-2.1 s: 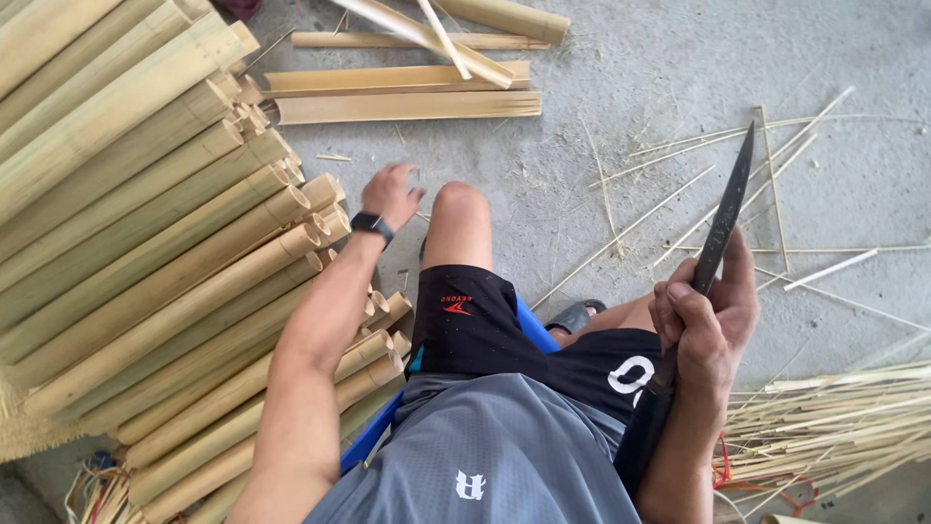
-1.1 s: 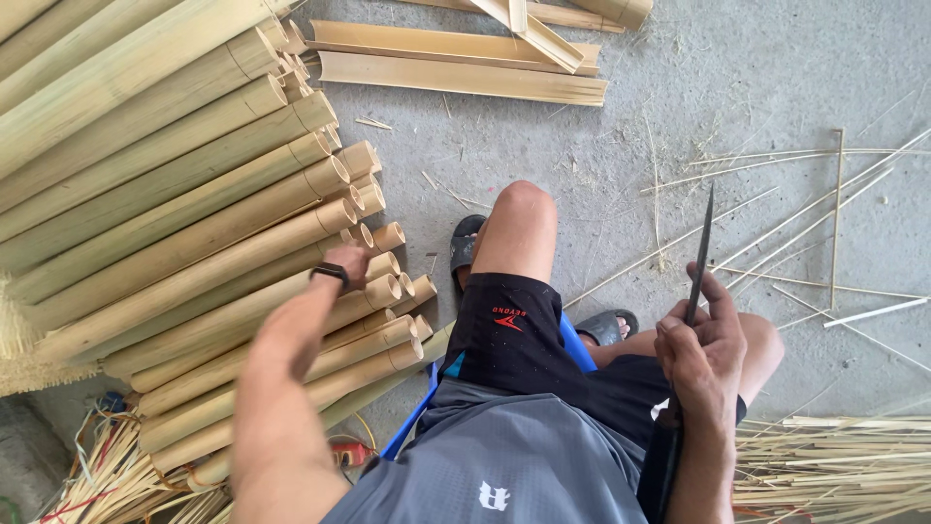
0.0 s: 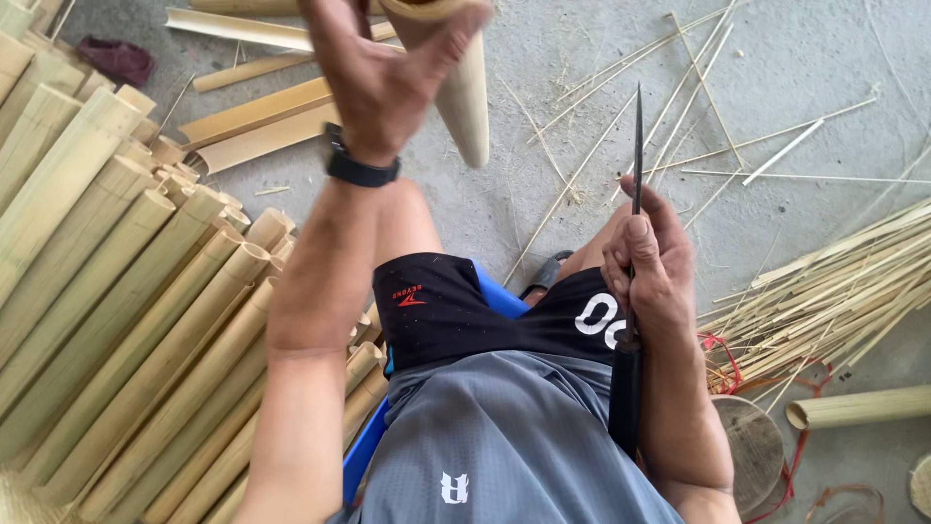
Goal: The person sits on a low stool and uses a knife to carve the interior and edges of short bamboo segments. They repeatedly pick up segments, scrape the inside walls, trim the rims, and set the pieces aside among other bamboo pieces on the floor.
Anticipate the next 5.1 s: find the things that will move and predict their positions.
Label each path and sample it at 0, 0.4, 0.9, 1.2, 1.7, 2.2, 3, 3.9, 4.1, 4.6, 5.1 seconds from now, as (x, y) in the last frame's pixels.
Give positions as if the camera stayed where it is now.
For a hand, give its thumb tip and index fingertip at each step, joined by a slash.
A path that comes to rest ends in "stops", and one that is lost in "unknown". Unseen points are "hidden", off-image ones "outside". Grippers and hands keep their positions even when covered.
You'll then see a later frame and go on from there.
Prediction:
long black knife: (633, 262) (610, 314) (584, 294) (578, 297) (579, 283) (605, 277) (568, 278) (565, 275) (573, 297) (598, 306) (597, 291)
hollow bamboo tube: (454, 65) (536, 114) (543, 145) (543, 142) (551, 133) (583, 134) (593, 117) (534, 77) (534, 80) (533, 93) (540, 137)
left hand: (482, 48)/outside (550, 152)/(521, 45) (553, 185)/(537, 89) (537, 194)/(524, 88) (541, 172)/(538, 144) (567, 165)/(563, 139) (588, 169)/(567, 136) (535, 58)/(526, 4) unknown
right hand: (633, 227)/(624, 192) (585, 291)/(607, 186) (557, 252)/(611, 133) (559, 254)/(597, 141) (561, 251)/(595, 131) (586, 240)/(625, 131) (533, 217)/(545, 178) (547, 288)/(544, 276) (559, 326)/(556, 317) (589, 287)/(579, 290) (579, 271)/(591, 199)

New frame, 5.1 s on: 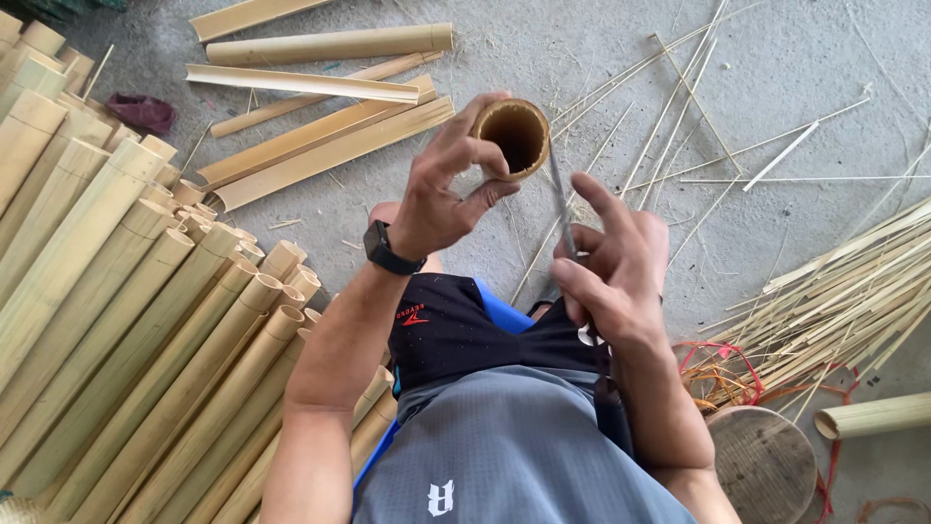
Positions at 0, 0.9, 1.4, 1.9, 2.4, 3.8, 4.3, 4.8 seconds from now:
long black knife: (582, 291) (545, 284) (559, 268) (563, 274) (547, 276) (565, 282) (539, 281) (561, 292)
hollow bamboo tube: (508, 147) (506, 150) (514, 128) (505, 139) (514, 151) (481, 149) (499, 150) (514, 170)
left hand: (517, 188)/(499, 167) (509, 194)/(507, 167) (515, 180)/(508, 157) (516, 187)/(508, 162) (513, 199)/(514, 168) (486, 165)/(475, 149) (505, 193)/(500, 168) (521, 208)/(508, 188)
right hand: (561, 272)/(571, 202) (516, 252)/(558, 153) (524, 241)/(560, 126) (541, 251)/(576, 138) (528, 254)/(569, 143) (532, 257)/(565, 140) (520, 254)/(556, 145) (528, 259)/(559, 133)

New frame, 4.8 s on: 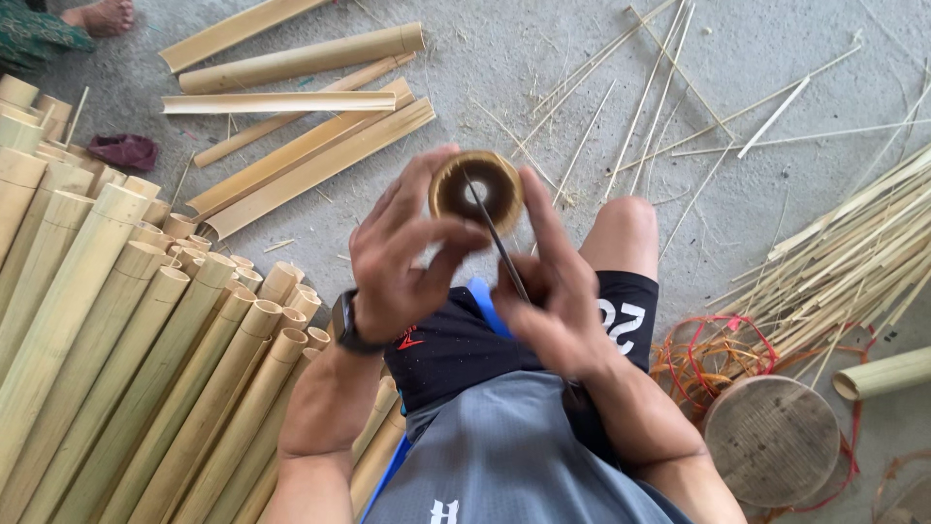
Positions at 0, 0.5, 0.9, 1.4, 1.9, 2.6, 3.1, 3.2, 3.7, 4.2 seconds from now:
long black knife: (535, 313) (528, 303) (514, 299) (518, 295) (526, 306) (524, 302) (531, 305) (525, 287) stops
hollow bamboo tube: (476, 195) (452, 168) (462, 181) (466, 179) (462, 164) (479, 180) (481, 197) (474, 175) (465, 144) (448, 126)
left hand: (486, 232)/(469, 215) (461, 203)/(449, 188) (470, 220)/(461, 199) (477, 220)/(473, 200) (464, 205)/(451, 190) (483, 220)/(476, 200) (488, 240)/(479, 227) (479, 209)/(471, 193) (464, 176)/(451, 161) (467, 164)/(432, 145)
right hand: (499, 282)/(518, 153) (494, 260)/(505, 162) (494, 272)/(518, 167) (498, 280)/(518, 165) (491, 250)/(506, 170) (505, 281)/(535, 172) (508, 292)/(531, 170) (505, 282)/(524, 163) (486, 233)/(503, 149) (479, 227)/(493, 149)

